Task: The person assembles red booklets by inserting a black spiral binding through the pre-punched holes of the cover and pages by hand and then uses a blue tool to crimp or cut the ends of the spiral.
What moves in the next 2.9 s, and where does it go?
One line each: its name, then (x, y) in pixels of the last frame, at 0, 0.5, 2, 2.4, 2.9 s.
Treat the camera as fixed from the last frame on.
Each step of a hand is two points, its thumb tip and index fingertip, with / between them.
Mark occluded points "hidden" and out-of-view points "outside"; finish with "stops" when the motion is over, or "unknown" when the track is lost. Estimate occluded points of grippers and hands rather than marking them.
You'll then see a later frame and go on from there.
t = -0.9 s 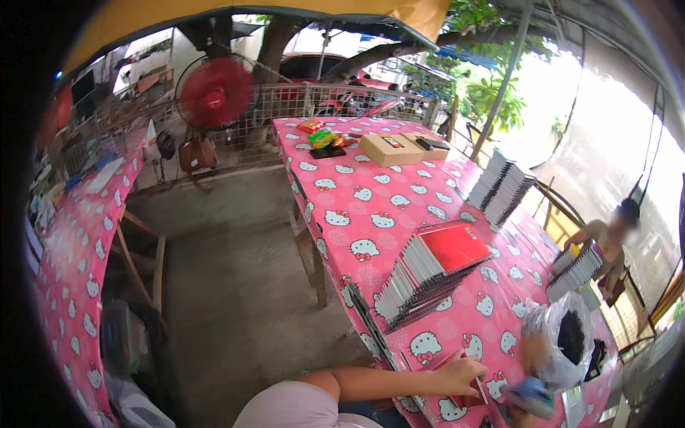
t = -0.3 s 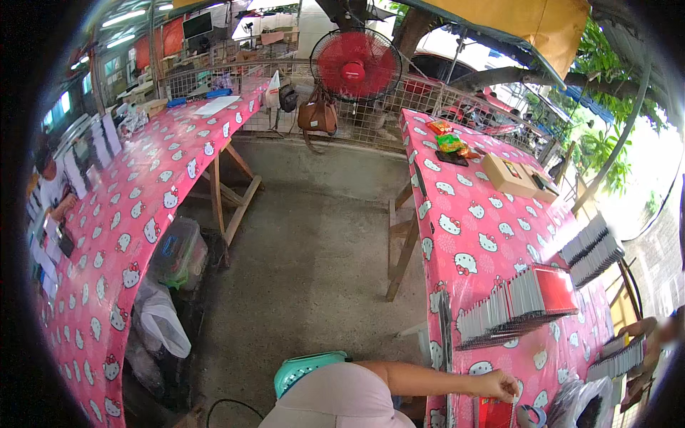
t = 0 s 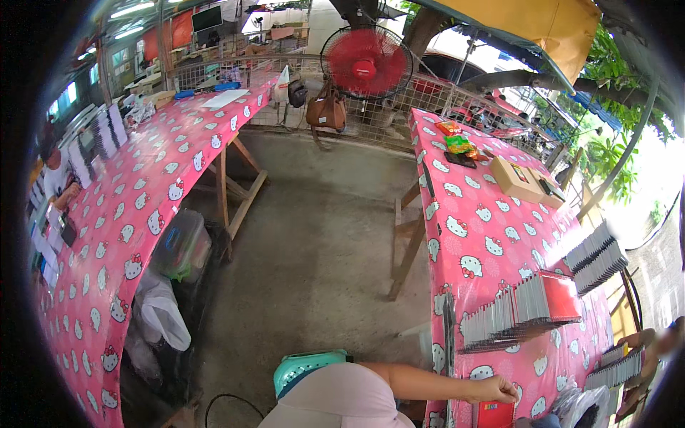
red spiral booklet: (510, 415) (508, 419) (506, 417) (559, 385) (555, 292)
left hand: (513, 400)/(515, 400) (514, 408)/(516, 409) (493, 414)/(505, 413) (550, 364)/(543, 359) (540, 258)/(546, 262)
right hand: (516, 404)/(523, 398) (516, 404)/(521, 398) outside outside (545, 388)/(572, 377)

